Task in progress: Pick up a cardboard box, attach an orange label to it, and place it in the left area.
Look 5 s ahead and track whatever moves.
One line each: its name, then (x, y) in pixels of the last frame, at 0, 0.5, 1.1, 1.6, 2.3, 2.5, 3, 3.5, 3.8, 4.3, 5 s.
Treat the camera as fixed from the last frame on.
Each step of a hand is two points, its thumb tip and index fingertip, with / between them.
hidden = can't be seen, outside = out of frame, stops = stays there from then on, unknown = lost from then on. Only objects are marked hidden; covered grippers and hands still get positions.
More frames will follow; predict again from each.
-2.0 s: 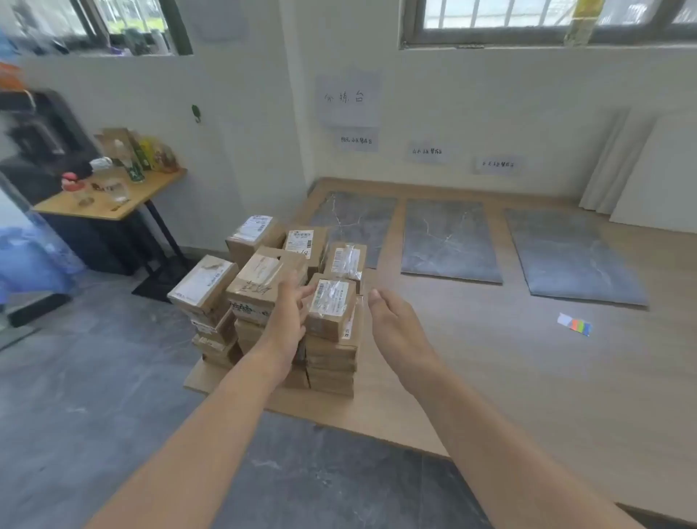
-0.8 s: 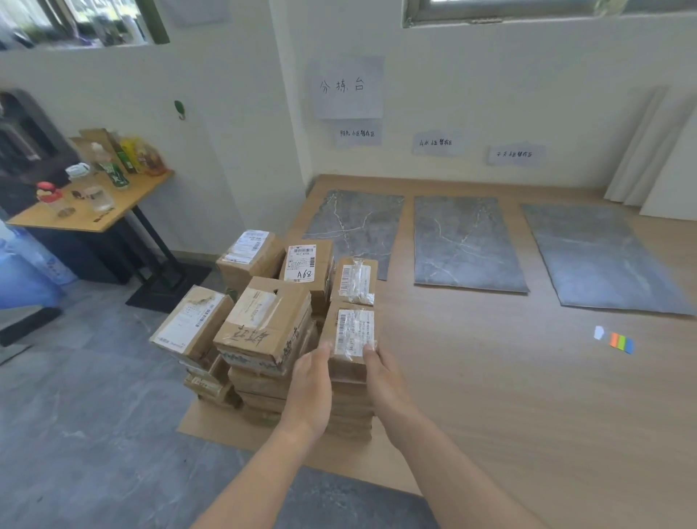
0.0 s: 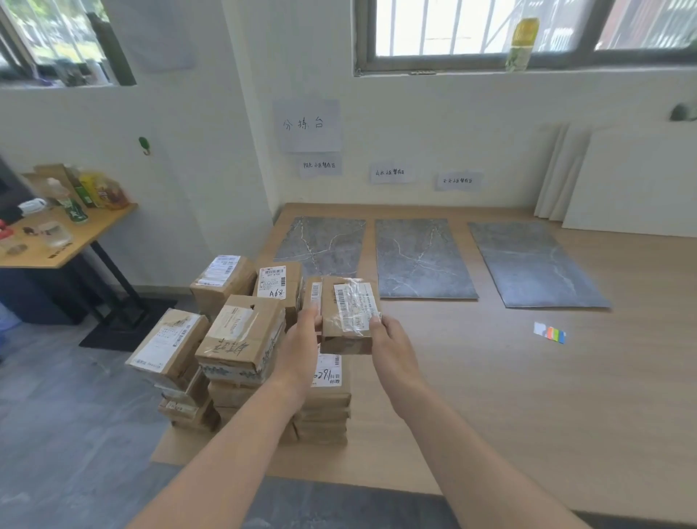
small taped cardboard box: (350, 314) (415, 305) (587, 294) (551, 277) (489, 320) (483, 328) (478, 334) stops
left hand: (313, 304)/(349, 316) (367, 288)/(410, 315) (550, 282)/(584, 306) (520, 262)/(548, 280) (469, 311)/(481, 319) (460, 320)/(475, 328) (452, 318)/(459, 330) (514, 292)/(522, 302) (528, 304)/(539, 316) (532, 307)/(541, 319) (553, 312)/(551, 325)
right hand: (377, 317)/(367, 319) (456, 309)/(438, 309) (656, 293)/(620, 301) (597, 288)/(572, 280) (519, 330)/(502, 322) (511, 338)/(497, 329) (511, 338)/(506, 335) (560, 333)/(555, 327) (548, 337)/(550, 330) (550, 332)/(552, 333) (571, 319)/(569, 321)

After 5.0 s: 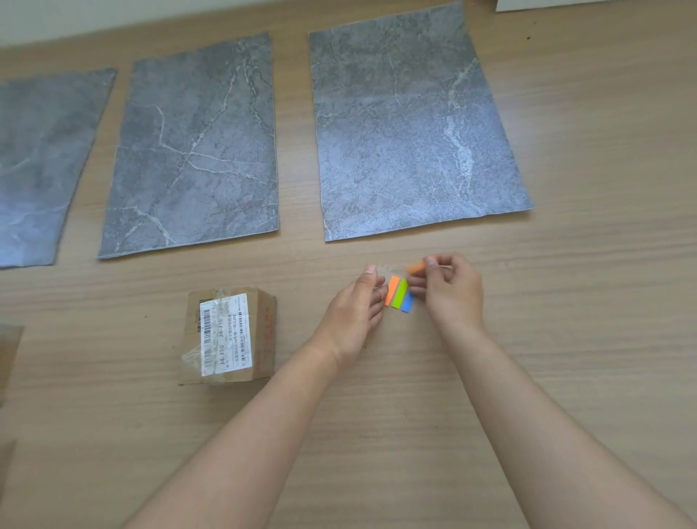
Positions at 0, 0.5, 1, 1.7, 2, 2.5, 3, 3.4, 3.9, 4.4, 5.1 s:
small taped cardboard box: (228, 335) (228, 335) (228, 335) (228, 335) (228, 335) (228, 335) (209, 349) outside hidden hidden outside
orange sticky label: (416, 267) (337, 308) (239, 423) (246, 395) (248, 396) (250, 376) (217, 407) outside hidden hidden outside
left hand: (372, 270)/(386, 281) (328, 318)/(341, 326) (227, 431)/(227, 436) (239, 398)/(241, 403) (241, 397)/(239, 407) (151, 385)/(167, 377) (100, 395)/(147, 382) outside unknown
right hand: (430, 259)/(425, 265) (349, 331)/(344, 321) (263, 433)/(250, 422) (240, 399)/(233, 375) (249, 382)/(238, 371) (251, 385)/(241, 376) (239, 386)/(206, 385) outside unknown

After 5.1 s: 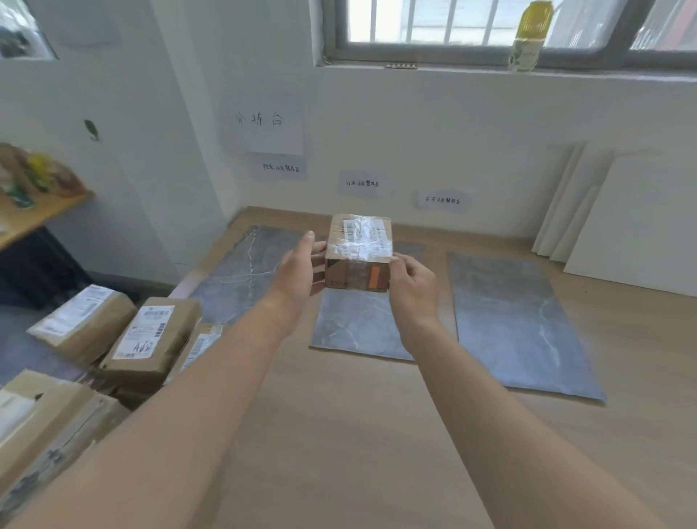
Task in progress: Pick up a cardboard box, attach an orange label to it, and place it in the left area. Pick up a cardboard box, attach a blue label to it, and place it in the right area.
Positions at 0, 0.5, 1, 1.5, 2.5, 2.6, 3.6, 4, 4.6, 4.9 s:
small taped cardboard box: (359, 251) (318, 234) (304, 243) stops
cardboard box marked 100291: (329, 527) (329, 527) (329, 527) (329, 527) (329, 527) (329, 527) (329, 527) (329, 527) (129, 514) (147, 510)
orange sticky label: (375, 277) (328, 253) (309, 259) (310, 253) stops
left hand: (310, 234)/(339, 247) (286, 225)/(302, 231) (282, 232)/(294, 238) (289, 238)/(301, 243) (280, 241)/(285, 244) (274, 243)/(281, 247) (74, 400)/(128, 383) (78, 478)/(108, 487) (67, 504)/(119, 497) (67, 493)/(104, 512)
right hand: (395, 259)/(378, 256) (336, 235)/(335, 231) (316, 245)/(314, 242) (311, 254)/(311, 244) (312, 241)/(318, 238) (308, 243)/(315, 240) (186, 405)/(188, 380) (164, 477)/(139, 476) (158, 518)/(135, 521) (180, 521)/outside

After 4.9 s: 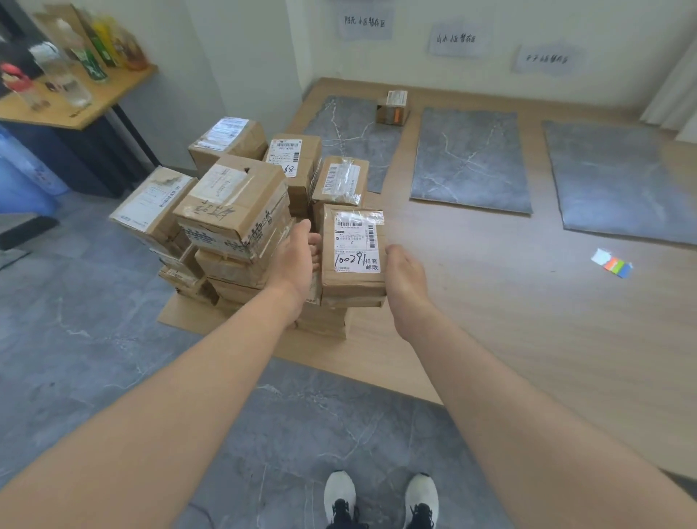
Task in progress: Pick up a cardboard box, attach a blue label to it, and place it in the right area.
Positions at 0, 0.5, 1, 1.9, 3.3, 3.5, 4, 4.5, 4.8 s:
cardboard box marked 100291: (353, 254) (477, 233) (590, 251) (556, 276) (546, 274) stops
blue sticky label: hidden hidden hidden hidden hidden hidden (627, 268) (663, 257) (672, 254)
left hand: (309, 222)/(332, 243) (435, 195)/(458, 222) (561, 221)/(576, 237) (530, 252)/(540, 265) (635, 238)/(627, 252) (641, 232)/(629, 249) (652, 230)/(654, 253) (655, 242)/(652, 259) (664, 250)/(666, 258)
right hand: (391, 254)/(377, 261) (526, 242)/(508, 248) (651, 252)/(623, 251) (607, 283)/(589, 275) (623, 271)/(625, 269) (624, 269)/(627, 271) (626, 278)/(635, 279) (675, 261)/(674, 260) (679, 258)/(680, 255)

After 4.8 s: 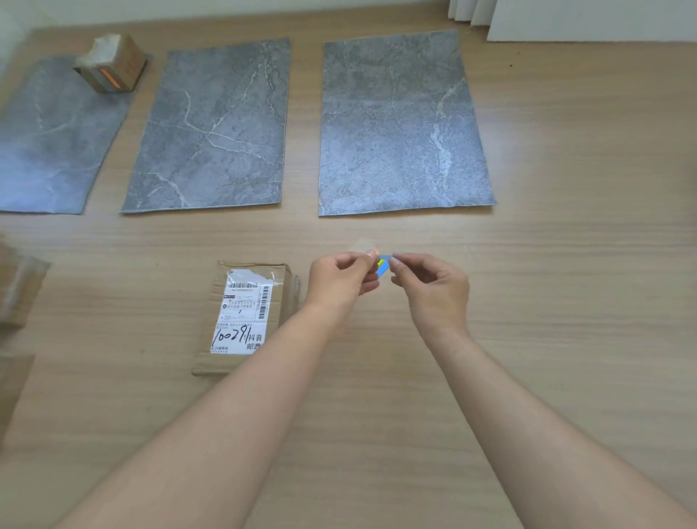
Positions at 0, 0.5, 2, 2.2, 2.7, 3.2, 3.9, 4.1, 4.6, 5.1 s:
cardboard box marked 100291: (246, 317) (246, 317) (246, 317) (246, 317) (241, 316) (177, 252) (12, 52) (144, 23) outside outside
blue sticky label: (384, 259) (324, 328) (260, 382) (269, 373) (239, 384) (160, 359) hidden (89, 123) (360, 7) (358, 5)
left hand: (373, 256)/(379, 265) (323, 346)/(327, 352) (244, 403)/(246, 402) (174, 394)/(192, 388) (145, 347)/(185, 338) outside/(74, 273) unknown
right hand: (394, 263)/(395, 258) (335, 360)/(328, 351) (264, 380)/(259, 371) (272, 378)/(264, 371) (262, 344)/(239, 335) (171, 285)/(134, 276) unknown

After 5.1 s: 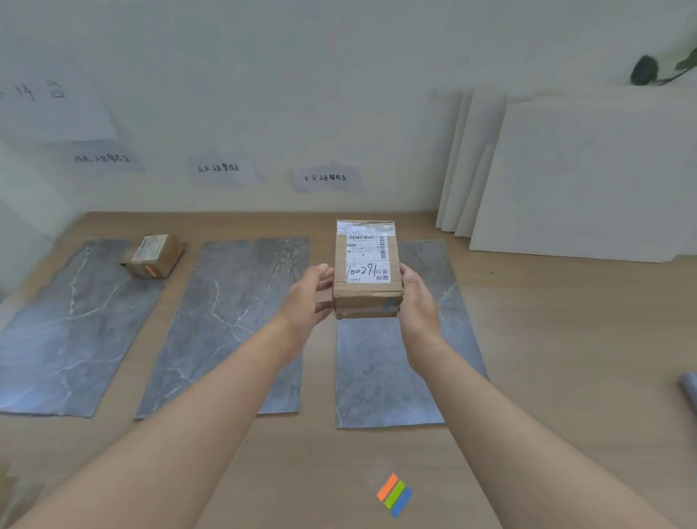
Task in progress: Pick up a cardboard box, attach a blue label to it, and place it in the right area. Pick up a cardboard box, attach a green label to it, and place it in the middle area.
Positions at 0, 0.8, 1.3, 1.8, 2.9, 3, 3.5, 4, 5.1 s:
blue sticky label: (389, 305) (379, 279) stops
left hand: (326, 269)/(342, 273) (340, 262)/(352, 265) (323, 250)/(324, 249) (269, 308)/(287, 294) outside outside outside outside outside
right hand: (408, 275)/(389, 266) (389, 262)/(382, 258) (397, 261)/(393, 256) (376, 305)/(360, 293) outside outside outside outside outside

